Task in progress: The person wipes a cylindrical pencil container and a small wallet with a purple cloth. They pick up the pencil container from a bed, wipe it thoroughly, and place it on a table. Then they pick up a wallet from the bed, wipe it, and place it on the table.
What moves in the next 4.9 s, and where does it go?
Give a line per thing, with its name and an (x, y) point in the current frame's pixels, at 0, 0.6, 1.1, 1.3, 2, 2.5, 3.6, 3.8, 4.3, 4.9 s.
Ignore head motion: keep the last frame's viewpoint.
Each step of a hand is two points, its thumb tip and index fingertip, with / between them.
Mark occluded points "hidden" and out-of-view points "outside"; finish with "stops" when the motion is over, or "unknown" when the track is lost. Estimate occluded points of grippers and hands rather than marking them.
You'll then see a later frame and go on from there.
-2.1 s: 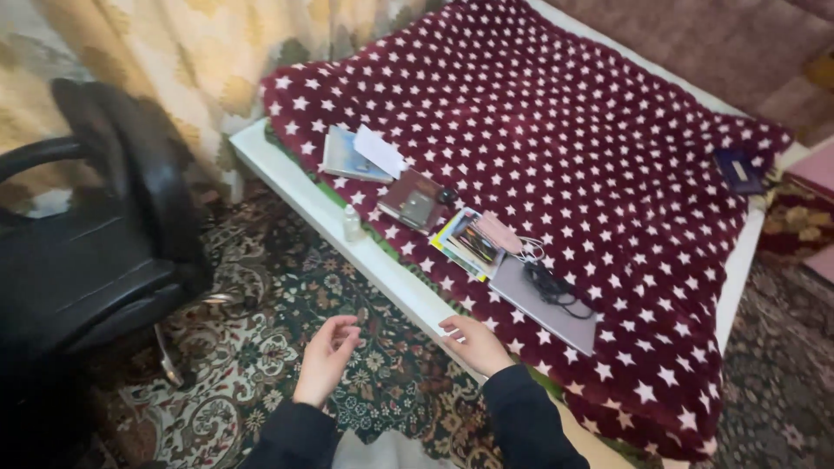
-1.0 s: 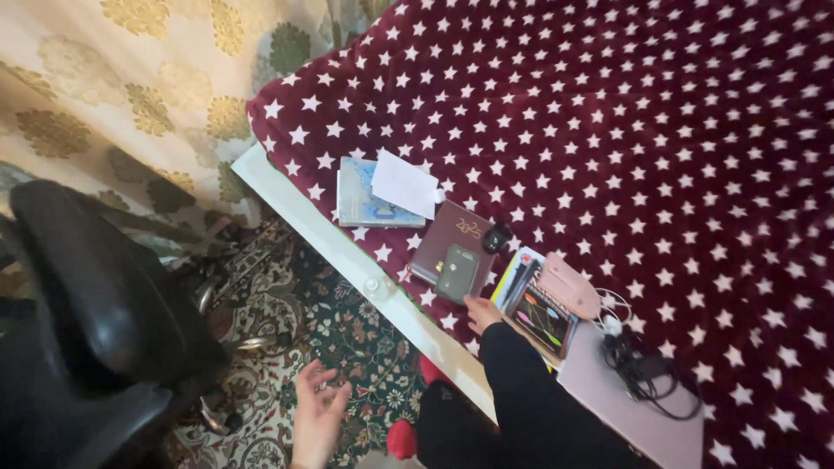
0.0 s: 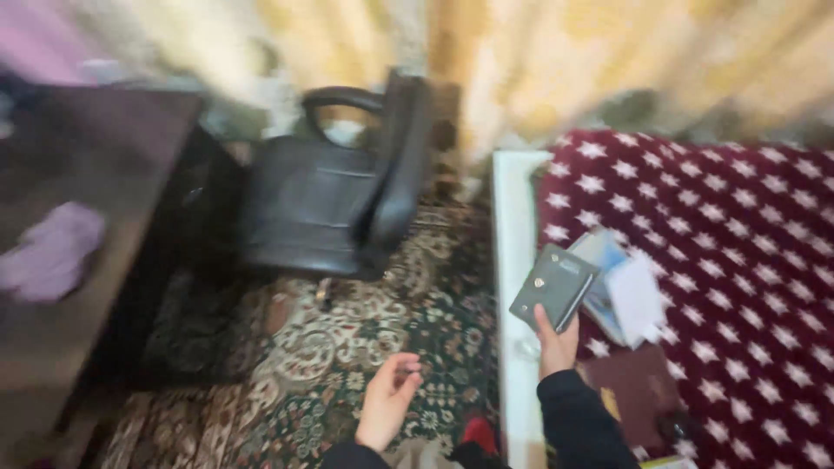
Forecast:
olive green wallet: (554, 288) (21, 424) outside outside outside outside outside outside outside outside
purple cloth: (52, 251) (52, 251) (52, 251) (73, 244) outside outside outside outside outside outside
left hand: (415, 377)/(417, 361) (60, 404)/(77, 384) outside outside outside outside outside outside outside outside
right hand: (539, 311)/(559, 297) (94, 396)/(106, 388) (88, 269)/(109, 252) (82, 243)/(106, 212) outside outside outside outside outside outside

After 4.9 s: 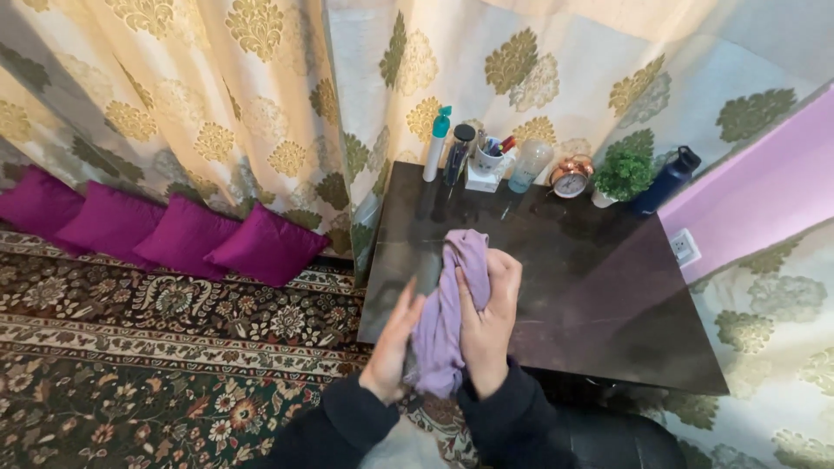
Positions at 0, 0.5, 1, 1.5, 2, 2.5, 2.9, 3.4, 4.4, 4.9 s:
olive green wallet: (420, 306) (398, 299) (364, 295) (375, 315) (384, 315) (386, 310) (387, 306) (421, 374) (416, 356) (413, 319)
purple cloth: (450, 310) (422, 279) (415, 326) (420, 370) (425, 382) (412, 302) (414, 336) (460, 312) (472, 303) (438, 269)
left hand: (419, 299)/(425, 272) (397, 264)/(382, 245) (340, 270)/(357, 271) (355, 299)/(373, 292) (364, 305)/(352, 276) (393, 364)/(399, 302) (370, 286)/(389, 257) (433, 363)/(427, 301) (414, 359)/(407, 309) (389, 283)/(411, 265)
right hand: (457, 278)/(469, 258) (412, 266)/(424, 249) (407, 356)/(411, 338) (406, 377)/(412, 360) (422, 378)/(417, 367) (416, 339)/(422, 313) (401, 354)/(408, 331) (488, 298)/(465, 304) (499, 275)/(487, 283) (436, 259)/(443, 248)

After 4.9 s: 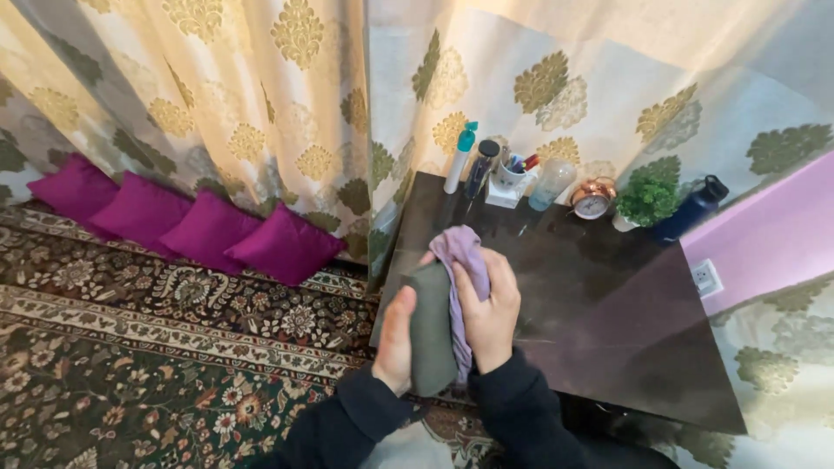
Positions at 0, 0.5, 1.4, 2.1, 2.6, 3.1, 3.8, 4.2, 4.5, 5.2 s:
olive green wallet: (430, 328) (402, 324) (394, 278) (412, 319) (408, 320) (392, 316) (364, 314) (371, 301) (386, 301) (408, 293)
purple cloth: (460, 280) (422, 286) (425, 299) (451, 352) (444, 363) (419, 358) (419, 359) (424, 360) (432, 363) (457, 321)
left hand: (409, 291)/(431, 275) (383, 274)/(403, 248) (397, 270)/(413, 243) (393, 275)/(431, 283) (398, 297)/(404, 288) (366, 273)/(418, 293) (378, 306)/(332, 272) (391, 302)/(335, 256) (392, 297)/(344, 249) (379, 263)/(402, 230)
right hand: (458, 271)/(466, 260) (413, 284)/(427, 264) (415, 295)/(424, 278) (463, 358)/(466, 328) (448, 359)/(443, 350) (413, 384)/(425, 359) (395, 401)/(398, 369) (410, 406)/(411, 357) (418, 400)/(412, 372) (454, 354)/(472, 320)

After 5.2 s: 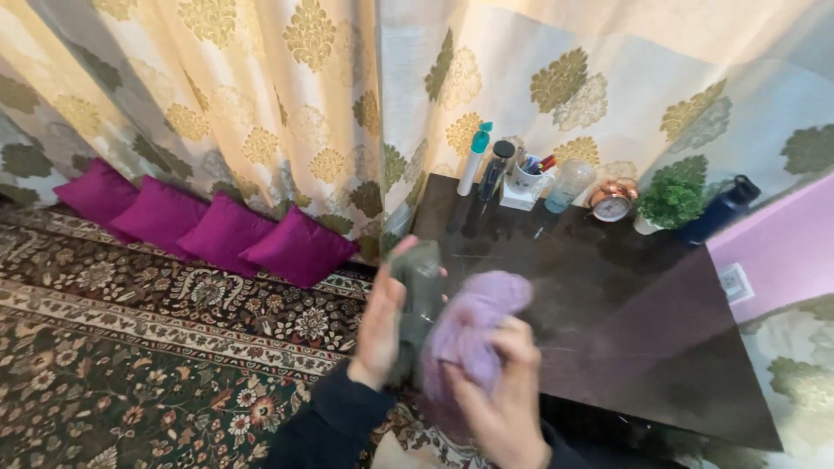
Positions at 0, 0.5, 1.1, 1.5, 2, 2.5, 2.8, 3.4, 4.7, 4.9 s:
olive green wallet: (417, 306) (430, 306) (442, 348) (444, 334) (444, 370) (420, 381) (412, 383) (387, 303) (404, 316) (410, 309)
purple cloth: (469, 336) (449, 345) (478, 382) (462, 398) (477, 358) (477, 354) (464, 381) (420, 329) (443, 354) (432, 357)
left hand: (387, 276)/(411, 240) (420, 322)/(431, 256) (461, 382)/(456, 294) (456, 371)/(454, 291) (454, 331)/(457, 306) (437, 330)/(459, 322) (434, 335)/(437, 350) (374, 292)/(410, 296) (379, 301)/(419, 302) (389, 303)/(447, 315)
right hand: (466, 371)/(484, 335) (453, 328)/(453, 313) (485, 350)/(478, 337) (490, 365)/(481, 360) (481, 330)/(488, 320) (457, 354)/(458, 349) (461, 347)/(462, 342) (394, 373)/(392, 348) (434, 378)/(437, 357) (413, 393)/(413, 384)

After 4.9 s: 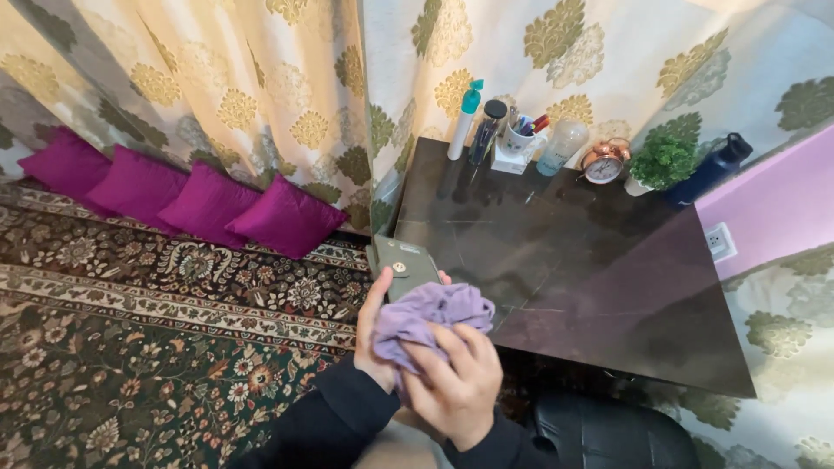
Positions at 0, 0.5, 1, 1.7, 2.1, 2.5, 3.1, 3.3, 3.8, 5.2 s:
olive green wallet: (404, 272) (407, 296) (408, 289) (400, 289) (393, 285) (385, 291) (414, 261) (416, 295) (436, 282) (466, 283)
purple cloth: (427, 319) (441, 344) (445, 347) (441, 310) (430, 334) (417, 328) (438, 303) (449, 295) (469, 293) (485, 346)
left hand: (382, 267)/(441, 277) (395, 282)/(429, 286) (400, 289)/(418, 270) (385, 317)/(408, 252) (377, 318)/(398, 253) (388, 318)/(384, 255) (389, 278)/(406, 268) (404, 276)/(429, 265) (406, 265)/(424, 254) (410, 296)/(419, 251)
right hand: (409, 354)/(409, 346) (431, 352)/(441, 343) (447, 352)/(453, 349) (447, 315)/(443, 305) (431, 333)/(432, 330) (417, 334)/(425, 336) (409, 337)/(421, 308) (444, 277)/(440, 255) (468, 258)/(467, 243) (503, 288)/(545, 256)

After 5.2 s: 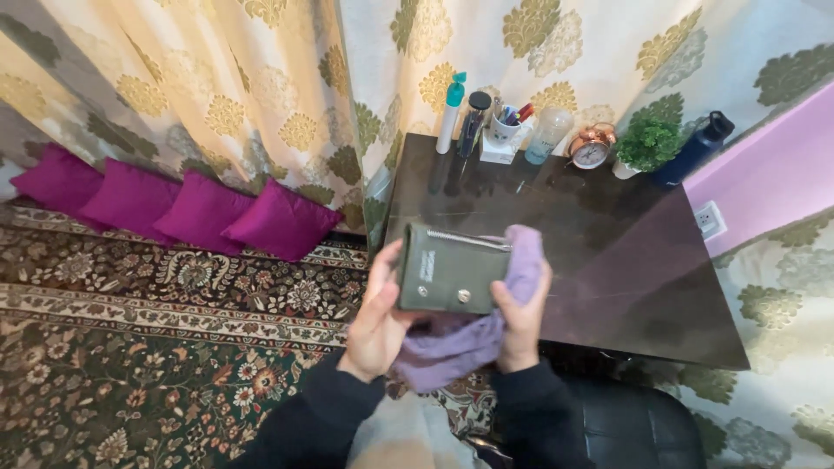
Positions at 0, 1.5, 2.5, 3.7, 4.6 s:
olive green wallet: (453, 271) (387, 233) (404, 260) (426, 257) (440, 263)
purple cloth: (476, 332) (407, 289) (440, 292) (469, 290) (472, 294)
left hand: (398, 286)/(406, 242) (364, 242)/(377, 264) (380, 256)/(394, 235) (398, 256)/(412, 238) (432, 286)/(429, 248)
right hand: (490, 274)/(530, 241) (385, 304)/(394, 289) (437, 234)/(441, 224) (486, 241)/(494, 252) (480, 249)/(481, 252)

